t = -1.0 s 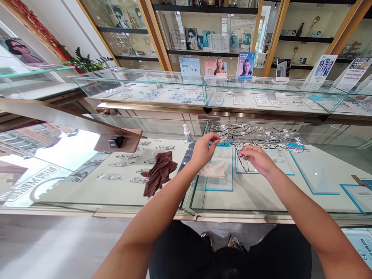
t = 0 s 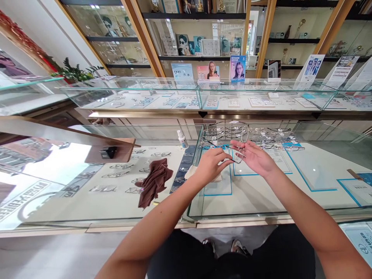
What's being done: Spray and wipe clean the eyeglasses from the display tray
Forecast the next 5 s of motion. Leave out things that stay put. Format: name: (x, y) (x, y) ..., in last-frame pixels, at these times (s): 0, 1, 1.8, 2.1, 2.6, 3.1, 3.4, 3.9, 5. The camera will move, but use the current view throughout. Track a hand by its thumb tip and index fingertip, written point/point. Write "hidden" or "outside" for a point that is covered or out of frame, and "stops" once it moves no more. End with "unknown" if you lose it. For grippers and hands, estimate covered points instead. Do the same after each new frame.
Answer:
dark half-rim eyeglasses: (241, 147) (257, 141) (242, 152) (234, 159) (237, 157) (241, 149) (242, 148) (241, 148) (243, 146)
small white spray bottle: (182, 139) (182, 135) (207, 152) (214, 155) (218, 160) (201, 139) (185, 137) (181, 139) (181, 140)
left hand: (233, 161)/(232, 159) (190, 137)/(178, 130) (194, 132)/(206, 158) (220, 147)/(216, 161) (227, 157)/(218, 166) (206, 137)/(207, 141) (190, 138)/(188, 138) (185, 136)/(177, 134) (201, 165)/(195, 163)
right hand: (244, 144)/(245, 148) (258, 138)/(257, 140) (237, 151)/(239, 155) (229, 162)/(231, 162) (234, 155)/(233, 157) (240, 149)/(239, 151) (239, 149)/(238, 150) (239, 149)/(237, 150) (242, 147)/(242, 148)

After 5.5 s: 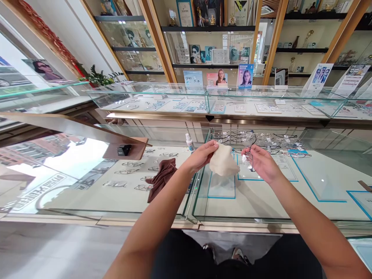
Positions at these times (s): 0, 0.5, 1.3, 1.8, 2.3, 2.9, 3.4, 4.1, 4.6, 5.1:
dark half-rim eyeglasses: (251, 151) (249, 152) (248, 153) (244, 154) (244, 156) (243, 156) (242, 157) stops
beige cleaning cloth: (223, 161) (230, 160) (239, 156) (241, 169) (242, 169) (240, 172) (241, 172) (235, 169) stops
left hand: (221, 145)/(217, 148) (223, 146)/(221, 149) (232, 159)/(233, 164) (238, 164)/(236, 158) (241, 163)/(240, 157) (242, 168)/(244, 165) (244, 172)/(243, 166) (241, 169)/(241, 166) (236, 161)/(236, 169) (236, 158)/(234, 168)
right hand: (250, 149)/(251, 152) (248, 150)/(248, 153) (246, 149)/(247, 152) (242, 154)/(241, 158) (241, 154)/(240, 157) (242, 154)/(241, 158) (241, 155)/(238, 158) (242, 154)/(240, 158) (241, 155)/(240, 158) (239, 157)/(237, 159)

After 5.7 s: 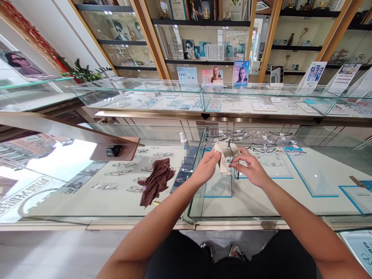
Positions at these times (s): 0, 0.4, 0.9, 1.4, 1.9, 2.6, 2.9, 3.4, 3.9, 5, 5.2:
dark half-rim eyeglasses: (233, 159) (235, 160) (234, 164) (235, 164) (235, 161) (239, 161) (248, 158) (250, 156) (245, 160) (242, 163) (244, 166)
beige cleaning cloth: (224, 156) (227, 160) (227, 167) (227, 164) (226, 161) (219, 159) (216, 165) (217, 180) stops
left hand: (221, 150)/(223, 163) (230, 156)/(228, 154) (231, 160)/(227, 159) (231, 161)/(228, 157) (229, 157)/(226, 156) (214, 143)/(217, 151) (228, 155)/(220, 159) (227, 159)/(220, 169) (212, 157)/(207, 156) (232, 171)/(225, 146) (233, 171)/(230, 151)
right hand: (228, 163)/(231, 167) (233, 163)/(235, 167) (228, 168)/(233, 172) (231, 165)/(233, 168) (233, 164)/(235, 167) (240, 158)/(239, 162) (249, 150)/(248, 155) (249, 151)/(248, 153) (241, 159)/(244, 163) (241, 167)/(244, 172) (243, 171)/(246, 175)

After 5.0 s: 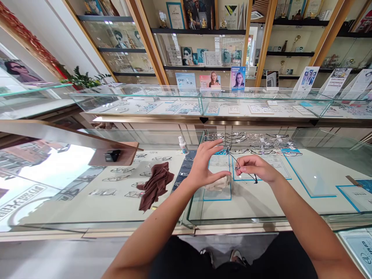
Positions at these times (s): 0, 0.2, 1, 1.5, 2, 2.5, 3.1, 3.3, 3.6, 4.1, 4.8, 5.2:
dark half-rim eyeglasses: (240, 165) (242, 168) (242, 171) (230, 139) (231, 96) (231, 97) (227, 97) (226, 96) (230, 95) (230, 95) (231, 96) (226, 98)
left hand: (230, 173)/(223, 149) (231, 173)/(228, 153) (233, 177)/(231, 159) (222, 149)/(205, 131) (219, 111)/(191, 86) (217, 111)/(195, 91) (219, 111)/(193, 91) (219, 111)/(193, 92) (217, 107)/(197, 88) (218, 107)/(197, 91) (220, 109)/(199, 93) (221, 109)/(196, 94)
right hand: (239, 169)/(242, 174) (241, 173)/(244, 176) (240, 177)/(243, 180) (249, 154)/(251, 136) (249, 112)/(263, 87) (248, 110)/(268, 90) (249, 108)/(259, 93) (250, 109)/(258, 92) (252, 107)/(262, 91) (253, 106)/(259, 91) (255, 106)/(260, 91) (253, 107)/(256, 92)

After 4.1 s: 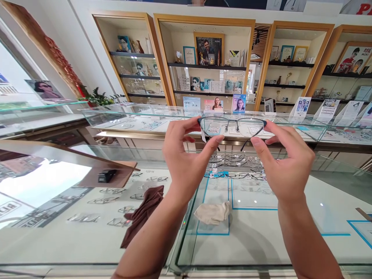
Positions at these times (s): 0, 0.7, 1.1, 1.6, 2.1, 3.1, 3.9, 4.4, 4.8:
left hand: (221, 135)/(202, 120) (222, 136)/(203, 122) (223, 137)/(201, 123) (223, 136)/(200, 121) (217, 134)/(199, 120) (218, 134)/(202, 116) (220, 134)/(194, 114) (220, 134)/(196, 115) (224, 134)/(200, 116)
right hand: (253, 136)/(259, 123) (255, 137)/(260, 122) (253, 137)/(256, 122) (250, 137)/(251, 125) (250, 135)/(255, 123) (248, 136)/(259, 121) (246, 136)/(254, 118) (262, 127)/(255, 120) (259, 125)/(253, 129)

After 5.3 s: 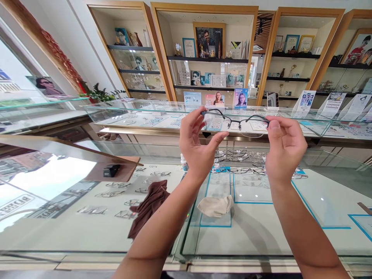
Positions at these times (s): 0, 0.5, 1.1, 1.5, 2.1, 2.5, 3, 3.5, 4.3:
dark half-rim eyeglasses: (235, 124) (235, 125) (235, 124) (234, 125) (235, 127) (233, 146) (230, 146) (235, 140) (240, 161)
left hand: (228, 132)/(204, 108) (229, 135)/(203, 109) (229, 134)/(206, 109) (228, 133)/(205, 114) (222, 125)/(213, 112) (230, 132)/(233, 136) (234, 134)/(236, 140) (215, 136)/(211, 137) (199, 137)/(189, 140)
right hand: (271, 121)/(268, 121) (274, 123)/(262, 118) (269, 119)/(259, 118) (265, 118)/(257, 119) (271, 125)/(252, 114) (237, 144)/(230, 131) (235, 147)/(228, 139) (242, 137)/(238, 140) (241, 162)/(240, 166)

